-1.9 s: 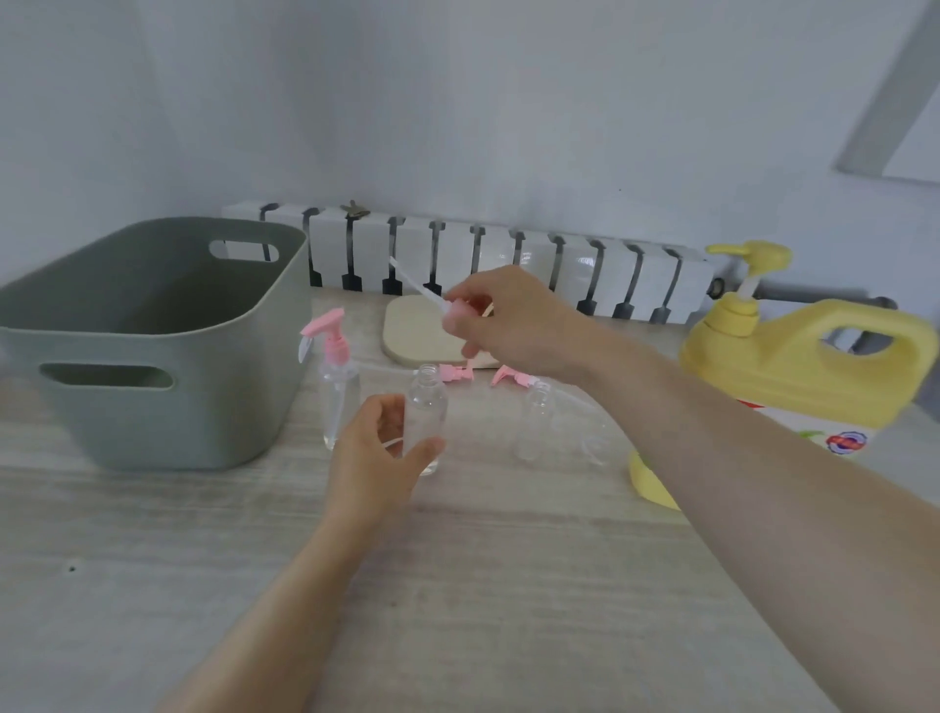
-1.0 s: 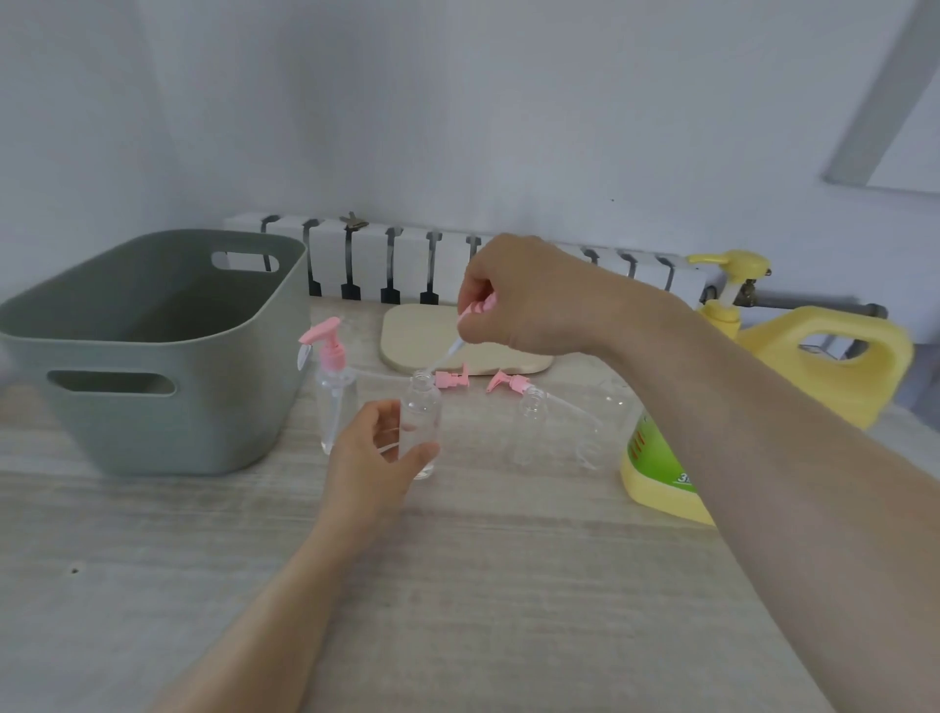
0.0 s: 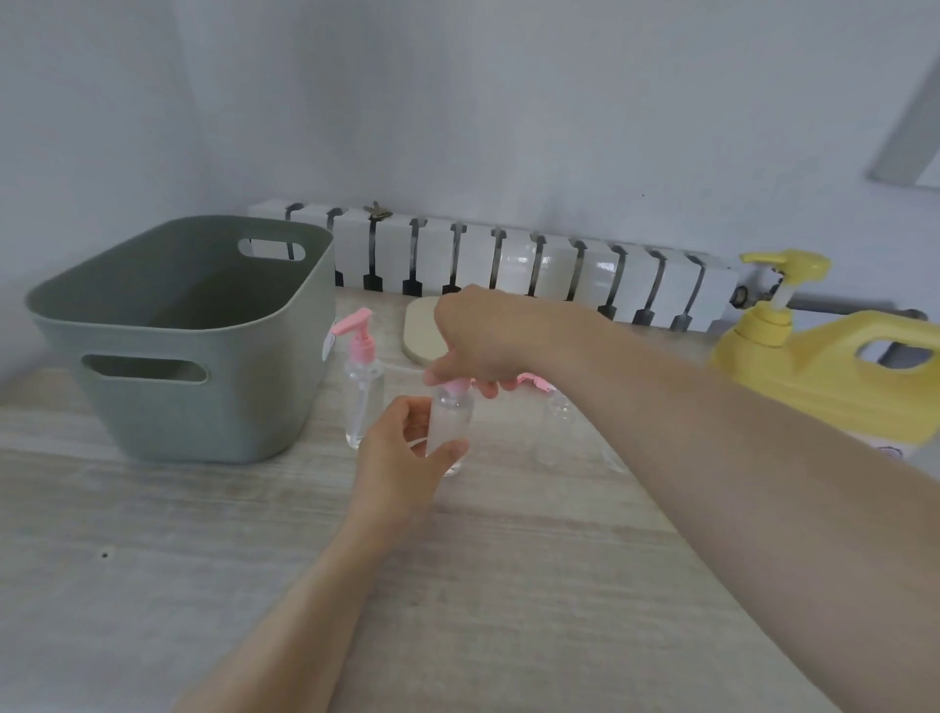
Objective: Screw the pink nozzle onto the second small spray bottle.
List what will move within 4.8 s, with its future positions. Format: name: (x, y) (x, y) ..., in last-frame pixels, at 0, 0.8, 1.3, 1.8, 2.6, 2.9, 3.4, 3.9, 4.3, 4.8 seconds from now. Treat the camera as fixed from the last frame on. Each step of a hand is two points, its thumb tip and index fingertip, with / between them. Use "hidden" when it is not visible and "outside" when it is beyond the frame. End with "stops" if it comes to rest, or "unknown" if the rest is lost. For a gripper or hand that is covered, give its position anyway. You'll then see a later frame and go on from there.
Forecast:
pink pump nozzle with tube: (457, 382) (457, 371) (457, 368) stops
right hand: (428, 369)/(468, 379) (410, 333)/(430, 343) (452, 391)/(442, 378) (429, 398)/(451, 372) (431, 394)/(448, 366) (433, 392)/(456, 374) (427, 395)/(464, 370) (426, 397)/(444, 372) (444, 394)/(444, 373) (441, 395)/(455, 378)

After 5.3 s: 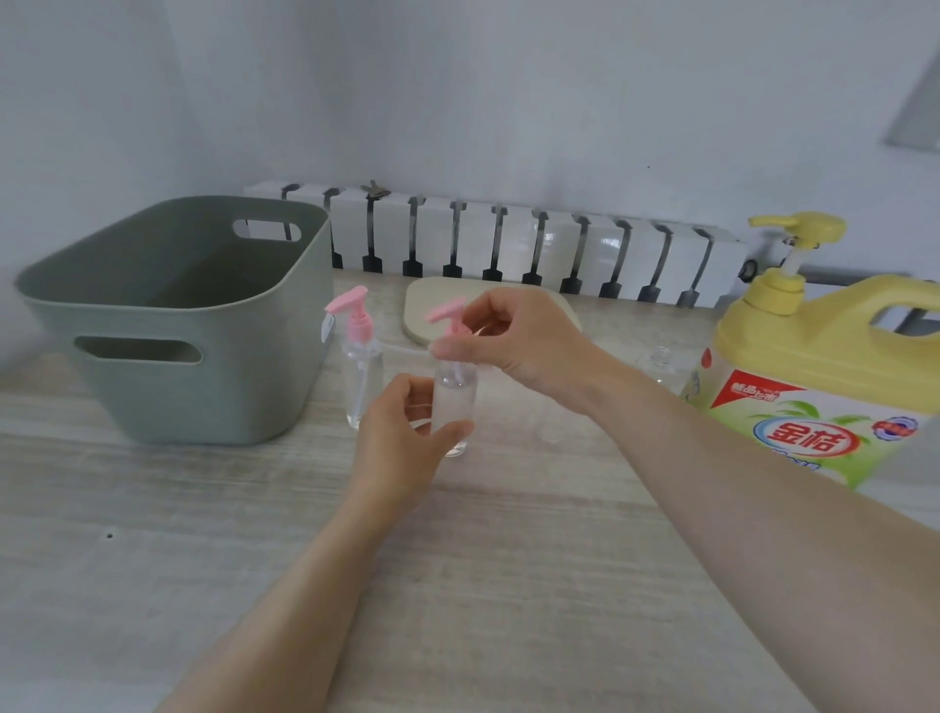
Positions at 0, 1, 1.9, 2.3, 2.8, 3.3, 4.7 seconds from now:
small clear plastic bottle: (454, 404) (447, 399) (430, 393) (430, 390) (432, 390) (431, 392) (442, 398)
pink pump nozzle with tube: (457, 320) (506, 229) (503, 416) (500, 402) (496, 386) stops
pink pump nozzle with tube: hidden (469, 355) (469, 355) (457, 356) (442, 301) (528, 255) (445, 331)
left hand: (468, 418)/(446, 393) (464, 418)/(440, 388) (447, 409)/(423, 375) (443, 411)/(421, 376) (444, 413)/(420, 378) (446, 411)/(420, 378) (459, 414)/(439, 384)
right hand: (427, 350)/(453, 338) (478, 250)/(492, 265) (484, 372)/(483, 348) (475, 345)/(477, 338) (444, 302)/(457, 327) (518, 215)/(520, 256) (446, 344)/(462, 346)

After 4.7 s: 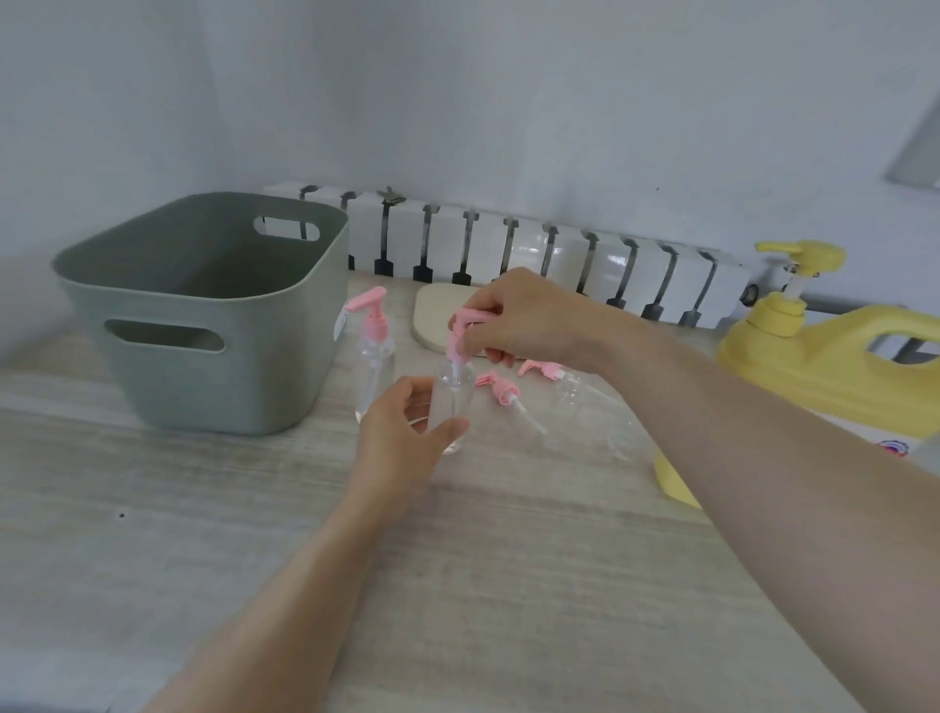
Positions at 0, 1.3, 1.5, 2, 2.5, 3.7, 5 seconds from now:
small clear plastic bottle: (451, 400) (453, 404) (454, 403) (453, 405) (455, 405) (432, 404) (408, 400)
pink pump nozzle with tube: (461, 334) (467, 336) (467, 336) (465, 340) (464, 339) (434, 339) (414, 336)
left hand: (466, 416)/(448, 386) (467, 420)/(450, 389) (468, 419)/(450, 389) (467, 419)/(449, 389) (469, 419)/(451, 390) (450, 416)/(427, 388) (592, 415)/(548, 377)
right hand: (459, 348)/(473, 350) (434, 367)/(463, 350) (440, 361)/(457, 363) (435, 370)/(457, 352) (453, 363)/(455, 349) (430, 367)/(440, 343) (621, 408)/(598, 403)

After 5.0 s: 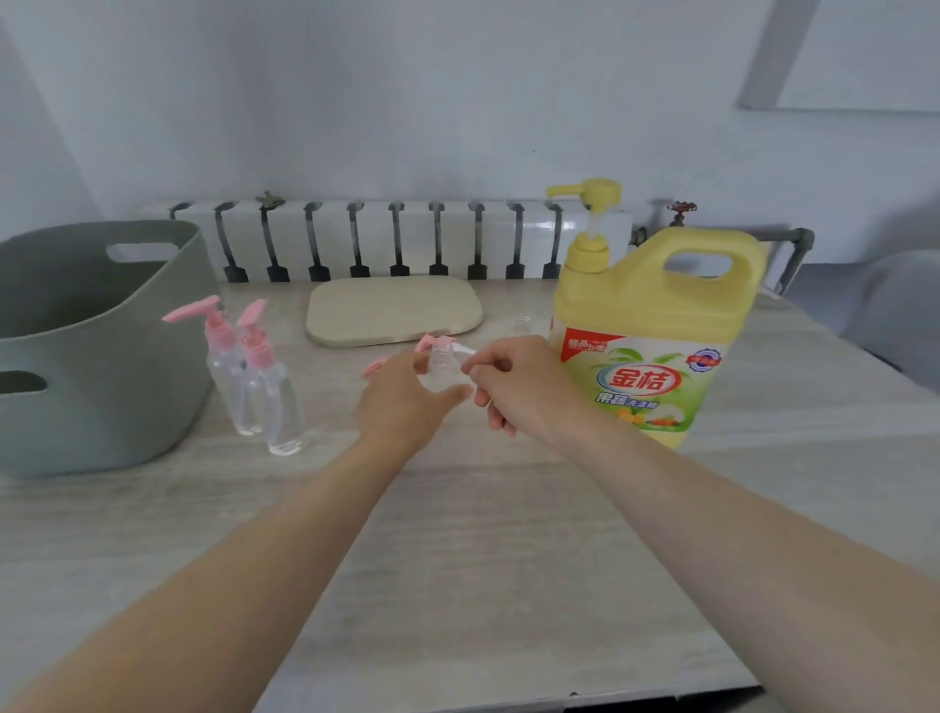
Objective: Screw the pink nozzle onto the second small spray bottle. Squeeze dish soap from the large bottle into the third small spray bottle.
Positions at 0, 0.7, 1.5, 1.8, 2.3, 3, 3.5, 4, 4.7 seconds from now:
small clear plastic bottle: (444, 376) (392, 277) (507, 240) (508, 234) (513, 223) stops
large yellow dish soap pump bottle: (646, 341) (646, 341) (631, 345) stops
left hand: (469, 379)/(430, 351) (424, 280)/(402, 267) (532, 246)/(528, 207) (532, 235)/(517, 204) (534, 226)/(522, 182) (540, 234)/(514, 193) (541, 236)/(518, 197) (529, 234)/(514, 191) (537, 230)/(523, 183)
right hand: (483, 367)/(463, 367) (483, 275)/(461, 280) (602, 151)/(587, 201) (586, 183)/(574, 219) (575, 186)/(572, 229) (592, 214)/(576, 235) (582, 199)/(575, 240) (566, 176)/(555, 222) (596, 218)/(584, 235)

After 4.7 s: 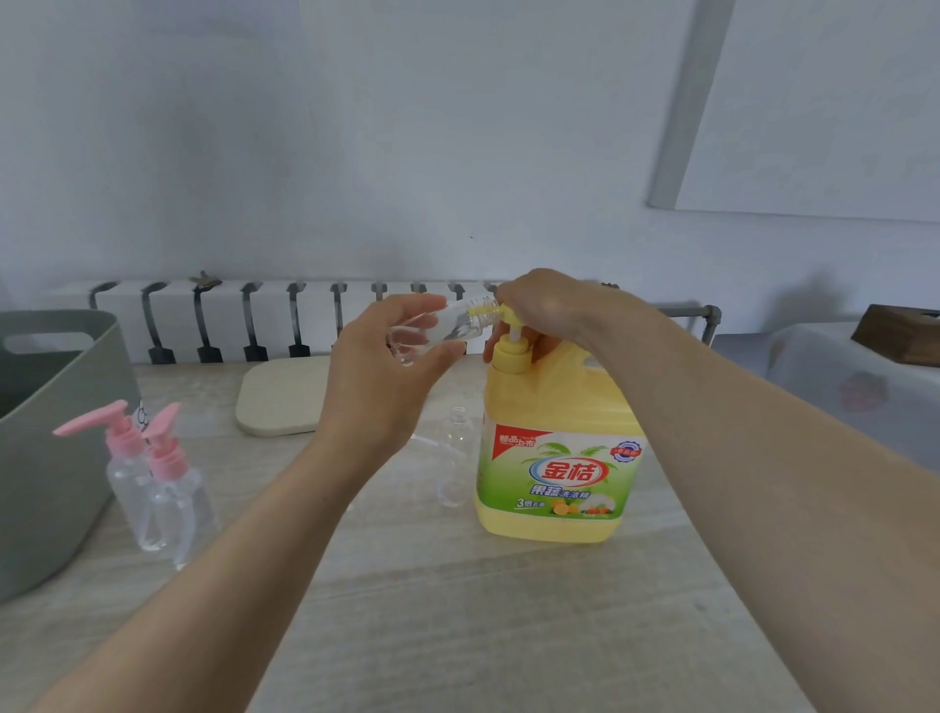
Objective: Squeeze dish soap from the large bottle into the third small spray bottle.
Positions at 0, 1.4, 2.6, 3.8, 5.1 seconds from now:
right hand: (519, 317)/(508, 334) (512, 304)/(507, 332) (506, 290)/(492, 335) (489, 277)/(481, 331) (493, 253)/(482, 316)

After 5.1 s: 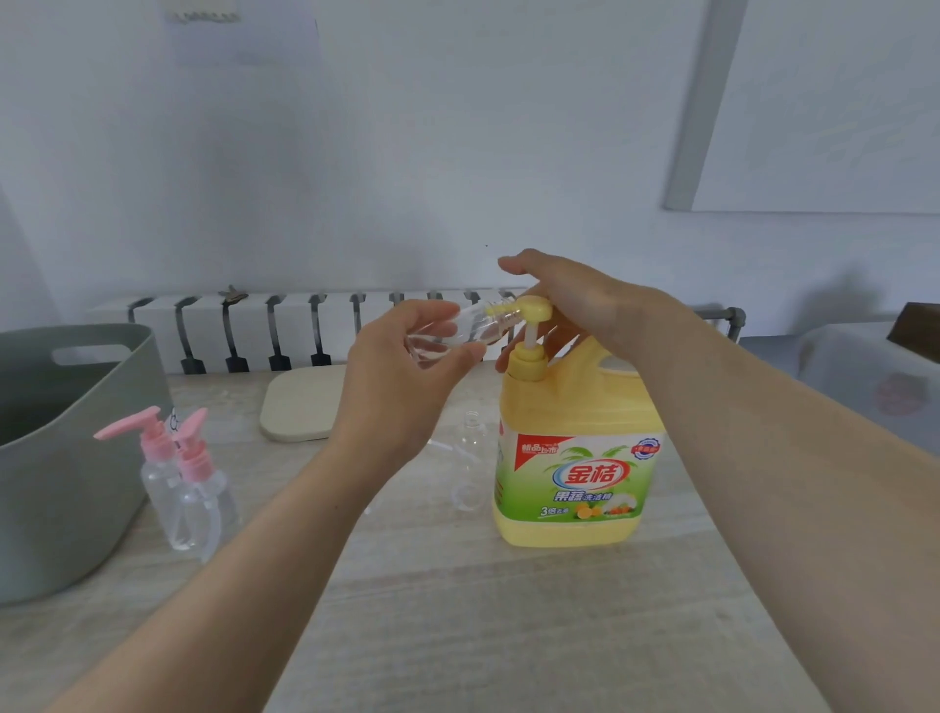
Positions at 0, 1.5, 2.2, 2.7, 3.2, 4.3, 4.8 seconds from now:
right hand: (501, 260)/(492, 321) (503, 289)/(486, 332) (518, 315)/(504, 348) (494, 276)/(491, 355) (509, 297)/(494, 353) (501, 283)/(493, 354) (516, 309)/(501, 355)

